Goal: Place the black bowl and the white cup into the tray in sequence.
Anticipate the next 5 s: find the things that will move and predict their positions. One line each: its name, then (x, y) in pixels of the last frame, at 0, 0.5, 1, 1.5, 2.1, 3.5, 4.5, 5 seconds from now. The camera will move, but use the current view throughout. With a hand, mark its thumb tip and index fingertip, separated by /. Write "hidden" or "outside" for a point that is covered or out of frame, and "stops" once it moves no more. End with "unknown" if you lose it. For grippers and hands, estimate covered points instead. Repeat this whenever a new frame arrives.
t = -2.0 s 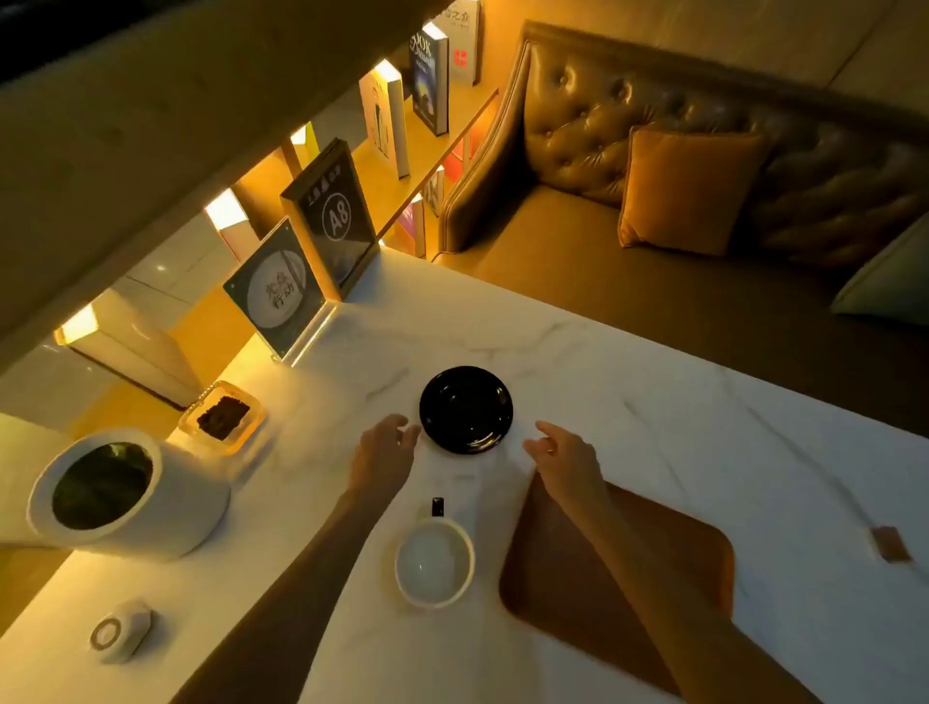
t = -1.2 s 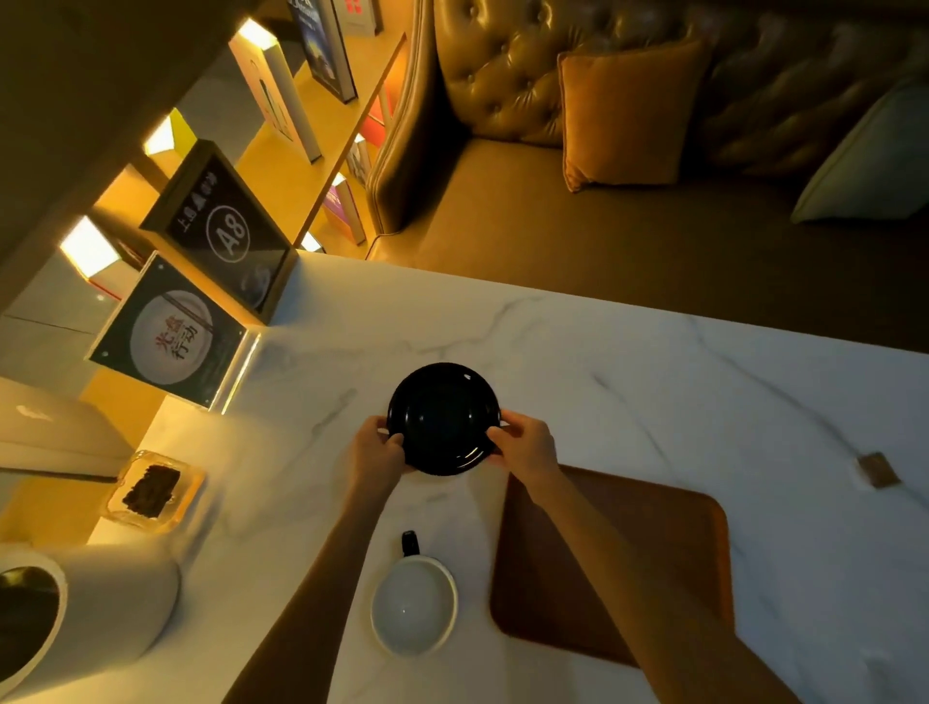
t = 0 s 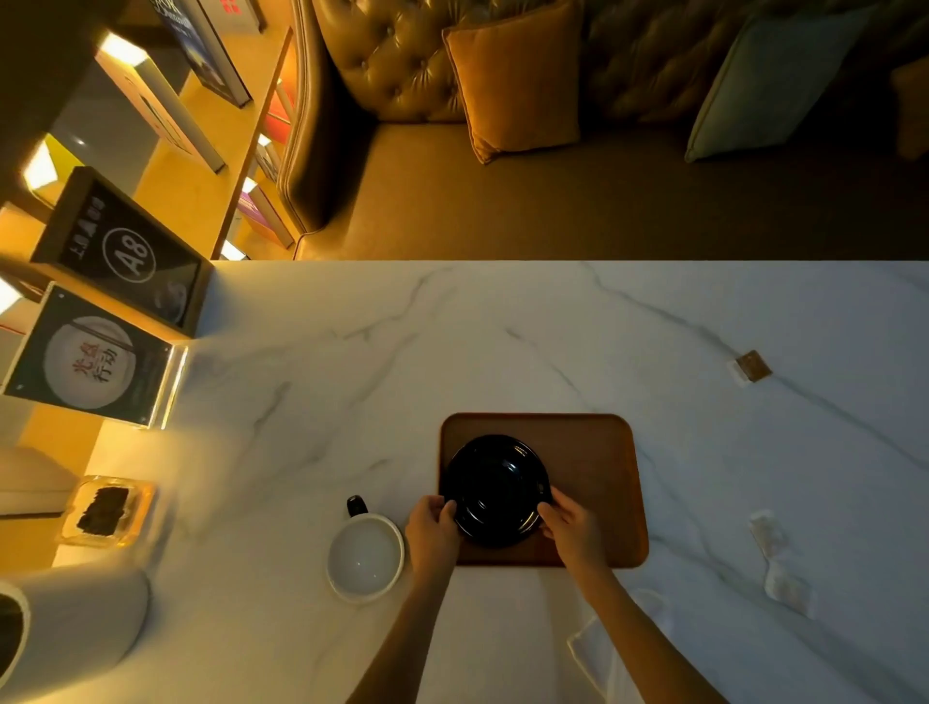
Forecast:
white cup with black handle: (364, 556) (364, 556) (364, 556) (364, 556) (365, 556) (498, 497) stops
left hand: (452, 503)/(451, 504) (452, 503)/(452, 504) (455, 508)/(439, 499) (321, 551)/(308, 540) (342, 576)/(340, 550) (476, 510)/(477, 478) (473, 493)/(476, 479) (473, 491)/(477, 480)
right hand: (540, 507)/(546, 487) (541, 506)/(547, 488) (545, 501)/(552, 493) (394, 534)/(405, 505) (393, 534)/(394, 511) (523, 496)/(521, 475) (532, 488)/(524, 474) (533, 488)/(527, 473)

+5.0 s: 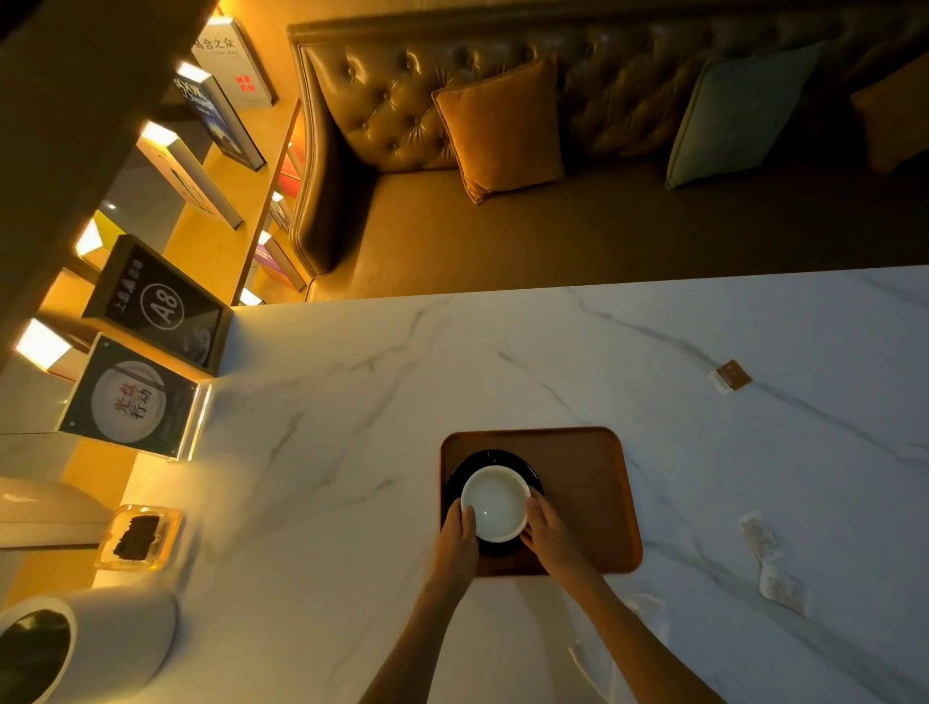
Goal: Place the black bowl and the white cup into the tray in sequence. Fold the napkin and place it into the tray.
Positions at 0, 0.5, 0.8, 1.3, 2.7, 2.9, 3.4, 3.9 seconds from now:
white cloth napkin: (617, 652) (617, 652) (617, 652) (617, 652) outside outside (519, 611) hidden
left hand: (471, 502)/(475, 493) (473, 503)/(472, 496) (464, 520)/(459, 529) outside outside outside (599, 677)/(575, 579) unknown
right hand: (526, 498)/(522, 485) (528, 498)/(523, 489) (562, 520)/(553, 522) outside outside/(652, 692) outside/(630, 664) (618, 637)/(607, 640) unknown

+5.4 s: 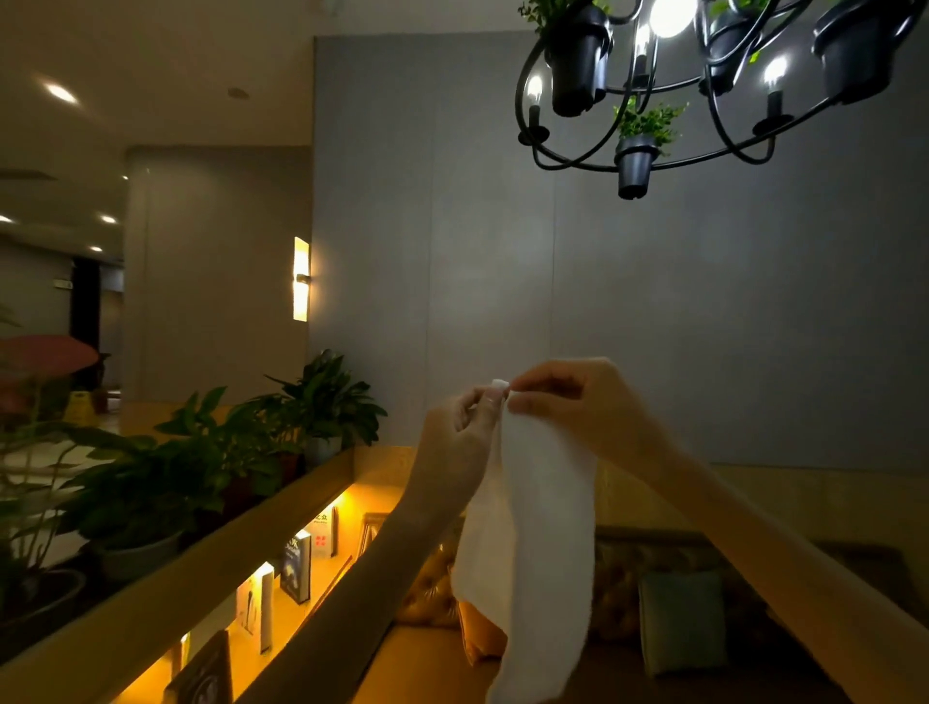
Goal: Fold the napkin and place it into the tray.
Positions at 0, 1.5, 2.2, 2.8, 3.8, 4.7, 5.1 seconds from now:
white cloth napkin: (528, 537) (567, 540) (532, 471) (543, 505) outside outside outside
left hand: (498, 385)/(519, 401) (531, 593)/(544, 565) (422, 480)/(433, 479) (425, 455)/(428, 466) (509, 651)/(509, 671) outside outside
right hand: (511, 398)/(509, 386) (535, 393)/(525, 384) (608, 373)/(611, 366) (655, 456)/(659, 454) (597, 662)/(598, 670) outside outside

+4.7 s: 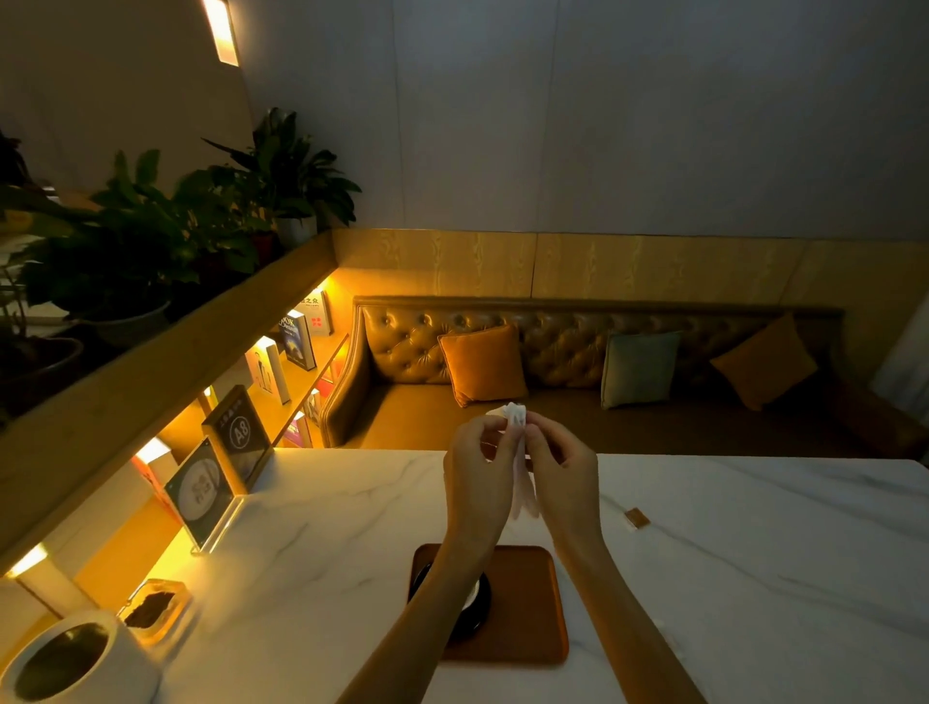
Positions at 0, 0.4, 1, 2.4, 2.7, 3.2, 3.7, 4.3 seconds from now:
white cloth napkin: (518, 459) (504, 461) (503, 466) (507, 509) (503, 507) (506, 500) (504, 518) (522, 522)
left hand: (510, 422)/(507, 413) (502, 428)/(498, 421) (497, 427)/(491, 424) (478, 484)/(489, 480) (470, 463)/(475, 462) (464, 459)/(471, 469) (477, 510)/(476, 485) (470, 517)/(492, 496)
right hand: (529, 426)/(520, 412) (506, 447)/(509, 409) (507, 443)/(511, 407) (542, 486)/(530, 474) (544, 466)/(535, 462) (547, 455)/(549, 453) (540, 511)/(528, 494) (562, 511)/(550, 486)

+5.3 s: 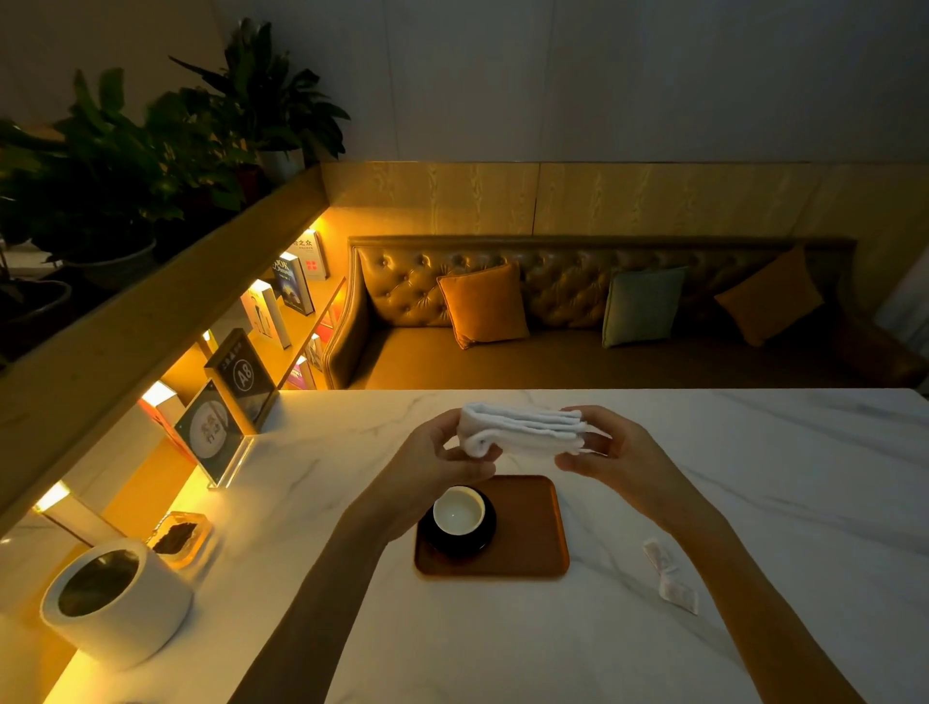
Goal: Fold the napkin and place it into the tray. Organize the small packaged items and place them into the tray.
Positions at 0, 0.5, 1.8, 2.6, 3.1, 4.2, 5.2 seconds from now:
white cloth napkin: (525, 431) (529, 447) (539, 524) (533, 554) (535, 555) (554, 543) (535, 541)
left hand: (499, 460)/(499, 406) (494, 418)/(511, 415) (509, 500)/(514, 502) (503, 534)/(504, 530) (529, 529)/(511, 534) (556, 527)/(551, 523) (629, 448)/(622, 445)
right hand: (555, 454)/(555, 415) (566, 429)/(560, 407) (562, 508)/(562, 512) (551, 534)/(556, 538) (551, 530)/(560, 535) (614, 535)/(613, 539) (650, 444)/(650, 446)

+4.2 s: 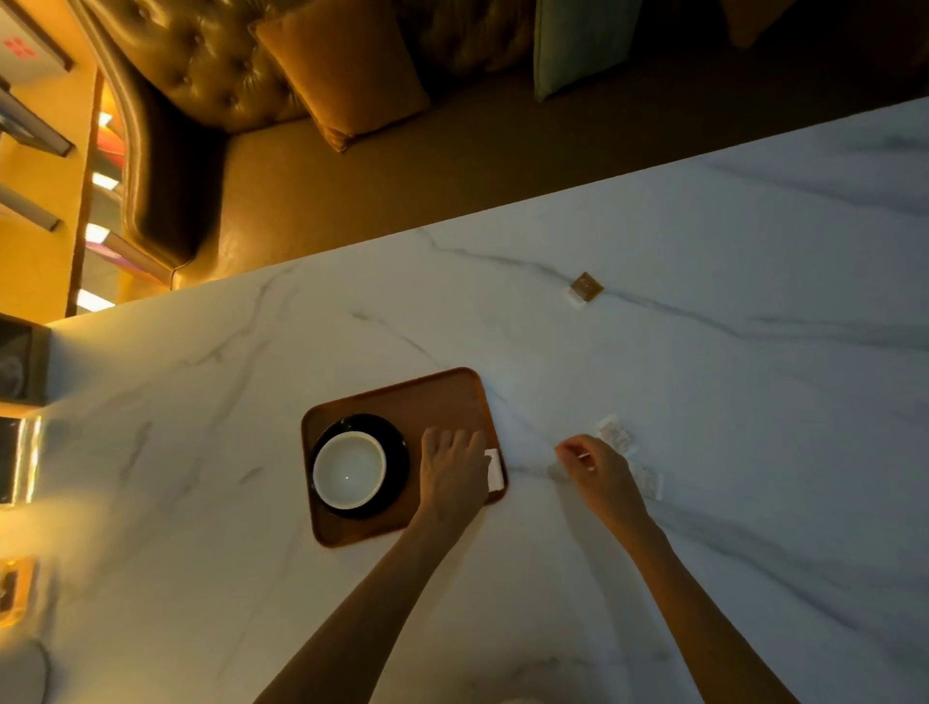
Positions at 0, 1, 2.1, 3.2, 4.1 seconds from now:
white cloth napkin: (486, 472) (462, 477) stops
small brown and white packet: (584, 289) (586, 286) (616, 486) (554, 478) (587, 473)
small white packet: (615, 435) (615, 435) (615, 435) (614, 430) (596, 467)
left hand: (484, 460)/(478, 452) (577, 294)/(567, 290) (622, 493)/(632, 490) (571, 493)/(568, 475) (601, 480)/(613, 462)
right hand: (561, 451)/(561, 453) (606, 283)/(605, 283) (646, 486)/(641, 488) (626, 427)/(633, 424) (604, 475)/(597, 452)

